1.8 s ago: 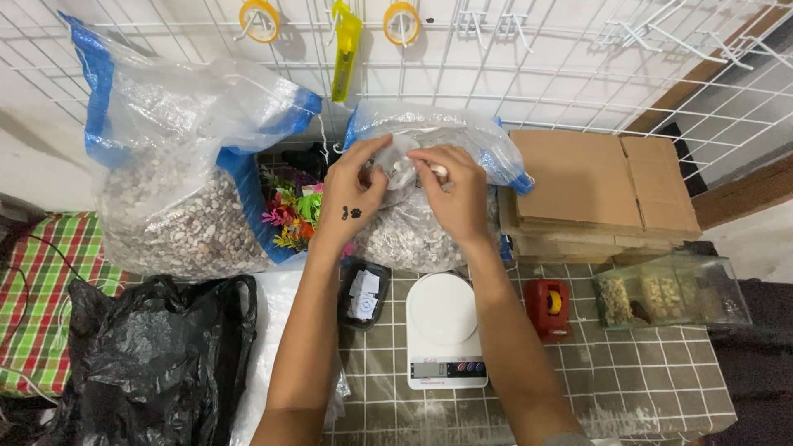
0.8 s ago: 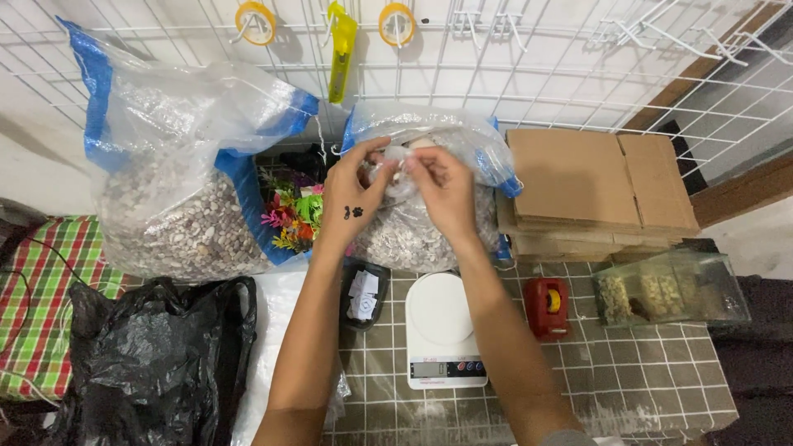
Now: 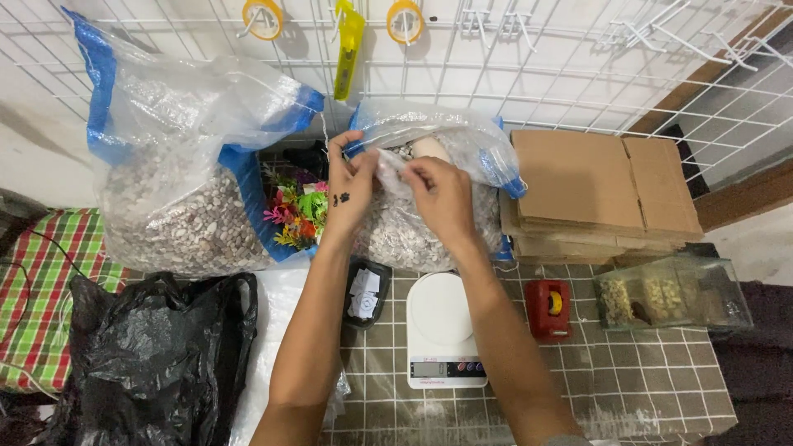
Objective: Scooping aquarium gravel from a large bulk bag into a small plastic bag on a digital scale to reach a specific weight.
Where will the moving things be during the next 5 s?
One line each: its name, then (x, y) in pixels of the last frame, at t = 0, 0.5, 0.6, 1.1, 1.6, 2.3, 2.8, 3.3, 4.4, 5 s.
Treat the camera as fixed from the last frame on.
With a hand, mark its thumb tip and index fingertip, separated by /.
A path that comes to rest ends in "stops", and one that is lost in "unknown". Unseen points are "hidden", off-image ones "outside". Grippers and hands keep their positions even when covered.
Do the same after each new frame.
pale pink plastic scoop: (430, 150) (430, 150) (430, 150) (430, 150) (430, 150) (467, 152) (449, 165) (434, 155) (433, 158) (442, 160)
left hand: (372, 155)/(359, 138) (392, 174)/(388, 163) (379, 163)/(376, 151) (387, 169)/(386, 167) (381, 172)/(378, 166) (368, 163)/(369, 152) (375, 170)/(389, 156) (367, 170)/(385, 149) (390, 162)/(399, 140) (366, 159)/(381, 139)
right hand: (404, 175)/(403, 172) (426, 160)/(427, 153) (419, 173)/(402, 172) (403, 201)/(406, 174) (426, 163)/(431, 166) (481, 145)/(486, 134) (473, 140)/(468, 153) (467, 144)/(457, 147) (462, 153)/(455, 152) (461, 145)/(453, 156)

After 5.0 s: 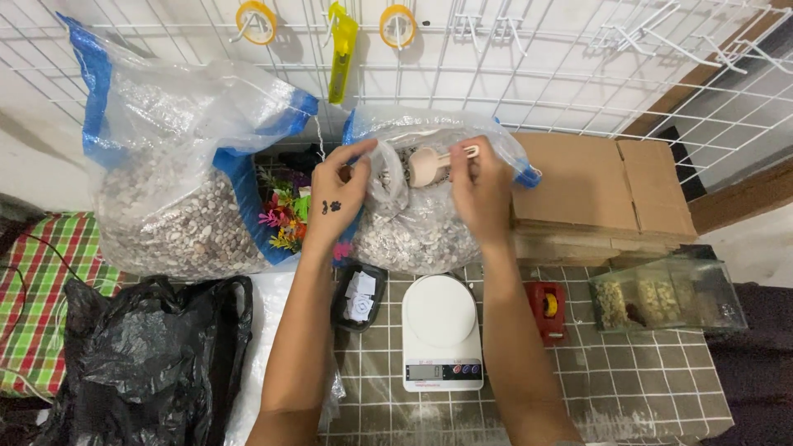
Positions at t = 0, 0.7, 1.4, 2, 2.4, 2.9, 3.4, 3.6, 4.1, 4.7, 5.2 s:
pale pink plastic scoop: (434, 162) (457, 153) (435, 162) (464, 147) (436, 158) (456, 168) (429, 162) (426, 161) (454, 149) (423, 163) (446, 161)
left hand: (360, 162)/(375, 142) (361, 159)/(371, 142) (380, 167)/(385, 146) (385, 167)/(392, 148) (382, 167)/(390, 146) (368, 164)/(372, 150) (361, 173)/(386, 166) (362, 171)/(386, 157) (372, 171)/(393, 156) (385, 168)/(393, 153) (355, 171)/(377, 153)
right hand: (454, 148)/(447, 158) (475, 137)/(476, 144) (468, 147)/(459, 154) (515, 130)/(497, 142) (463, 151)/(456, 154) (481, 145)/(477, 163) (464, 146)/(449, 153) (463, 147)/(446, 154) (505, 138)/(485, 143) (446, 160)/(440, 161) (468, 142)/(461, 158)

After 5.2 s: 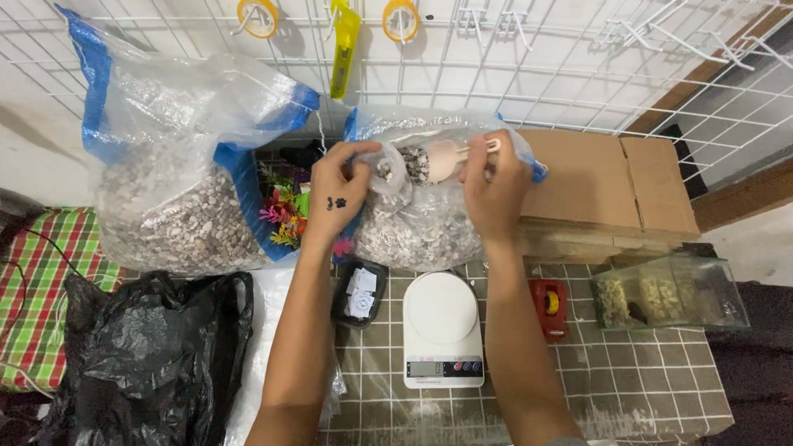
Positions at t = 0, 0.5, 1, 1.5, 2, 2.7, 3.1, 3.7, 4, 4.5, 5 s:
small clear plastic bag: (387, 177) (386, 176) (387, 174) (393, 178) (393, 174) (384, 200) (449, 242) (451, 301) (453, 322) stops
pale pink plastic scoop: (451, 157) (430, 156) (445, 149) (442, 155) (457, 151) (429, 174) (450, 203) stops
left hand: (359, 167)/(381, 149) (361, 165)/(381, 145) (360, 163)/(380, 140) (381, 165)/(392, 139) (375, 172)/(395, 142) (379, 172)/(377, 173) (464, 224)/(463, 192) (489, 205)/(488, 200) (481, 258)/(483, 249) (422, 245)/(436, 234) (366, 236)/(381, 217)
right hand: (473, 138)/(466, 155) (467, 143)/(450, 148) (487, 137)/(471, 140) (482, 137)/(465, 145) (488, 139)/(473, 145) (422, 215)/(426, 162) (451, 263)/(440, 253) (450, 319)/(448, 292) (459, 360)/(495, 301) (343, 413)/(346, 391) (295, 335)/(299, 324)

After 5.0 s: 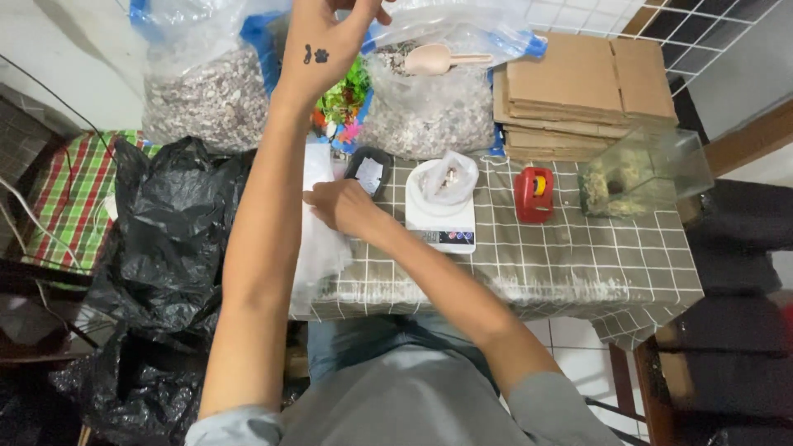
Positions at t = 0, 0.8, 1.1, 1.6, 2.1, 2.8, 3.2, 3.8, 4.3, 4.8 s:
small clear plastic bag: (447, 181) (447, 181) (447, 181) (447, 181) (447, 181) (447, 188) (462, 188) (464, 177) (452, 176) (445, 177)
pale pink plastic scoop: (437, 59) (437, 59) (437, 59) (445, 53) (510, 85) (509, 199) (495, 190) (502, 166) (504, 166) (501, 99)
left hand: outside (441, 138)/(442, 115) (430, 90)/(434, 74) (438, 102)/(439, 92) (435, 106)/(441, 91) (449, 171)/(443, 158) (452, 163)/(453, 160) (463, 202)/(456, 155) (444, 190)/(438, 173) (411, 172)/(420, 148)
right hand: (311, 209)/(314, 201) (502, 99)/(497, 93) (475, 81)/(475, 80) (458, 73)/(465, 67) (529, 81)/(540, 71) (536, 181)/(536, 175) (512, 177)/(509, 175) (525, 153)/(519, 152) (541, 158)/(536, 158) (523, 103)/(529, 100)

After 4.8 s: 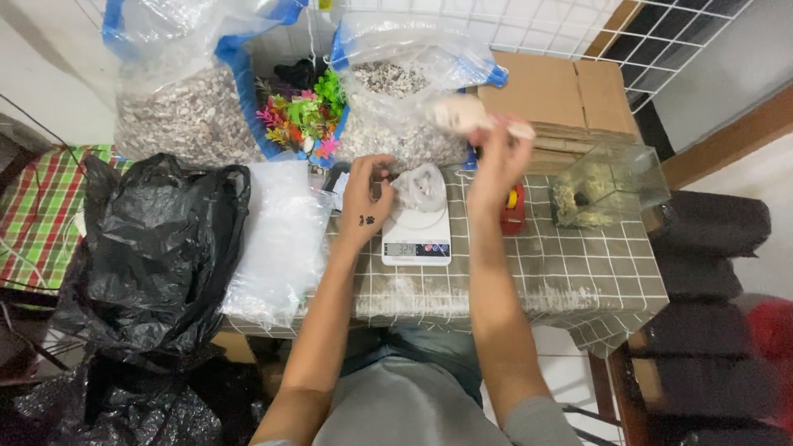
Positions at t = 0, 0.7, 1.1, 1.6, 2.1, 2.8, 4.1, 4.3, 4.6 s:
small clear plastic bag: (419, 191) (419, 191) (433, 199) (423, 199) (427, 198) (421, 197) (427, 200) (428, 199) (433, 196)
pale pink plastic scoop: (468, 116) (483, 162) (467, 192) (458, 188) (469, 189) (443, 85) (465, 189) (465, 183) (469, 184)
left hand: (386, 185)/(395, 161) (394, 161)/(397, 157) (416, 186)/(418, 176) (408, 186)/(418, 165) (419, 186)/(411, 186) (409, 177)/(410, 160) (417, 199)/(422, 179) (421, 199)/(427, 176) (422, 202)/(436, 169)
right hand: (492, 120)/(497, 117) (534, 143)/(518, 141) (495, 175)/(489, 175) (493, 172)/(483, 171) (517, 177)/(509, 172) (456, 95)/(451, 86) (505, 171)/(490, 173) stops

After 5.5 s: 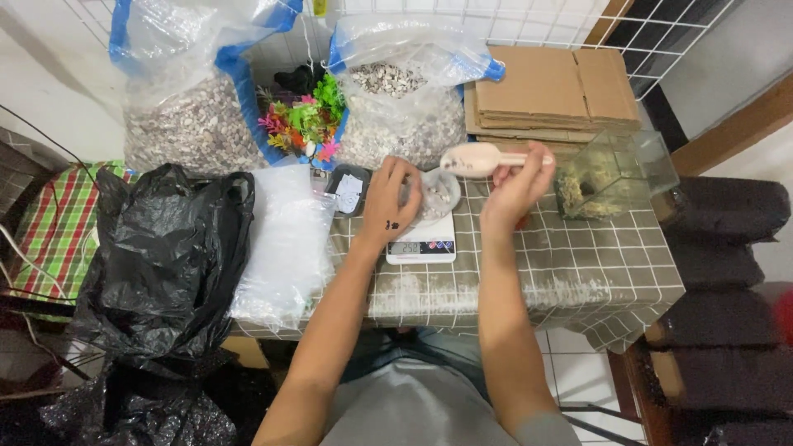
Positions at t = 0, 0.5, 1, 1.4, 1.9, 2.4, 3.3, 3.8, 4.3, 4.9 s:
pale pink plastic scoop: (484, 160) (458, 95) (498, 169) (468, 179) (461, 182) (478, 175) (466, 123) (488, 180) (455, 183) (456, 177)
left hand: (416, 178)/(417, 180) (395, 170)/(404, 164) (395, 170)/(405, 165) (418, 221)/(427, 172) (423, 205)/(427, 169) (423, 210)/(439, 187) (377, 172)/(393, 163) (390, 175)/(399, 169) (412, 208)/(419, 178) (419, 204)/(425, 170)
right hand: (540, 151)/(532, 146) (464, 113)/(460, 99) (560, 157)/(570, 143) (513, 156)/(505, 142) (498, 153)/(488, 147) (532, 158)/(527, 150) (517, 127)/(512, 112) (540, 149)/(530, 134) (491, 153)/(482, 152) (495, 149)/(481, 147)

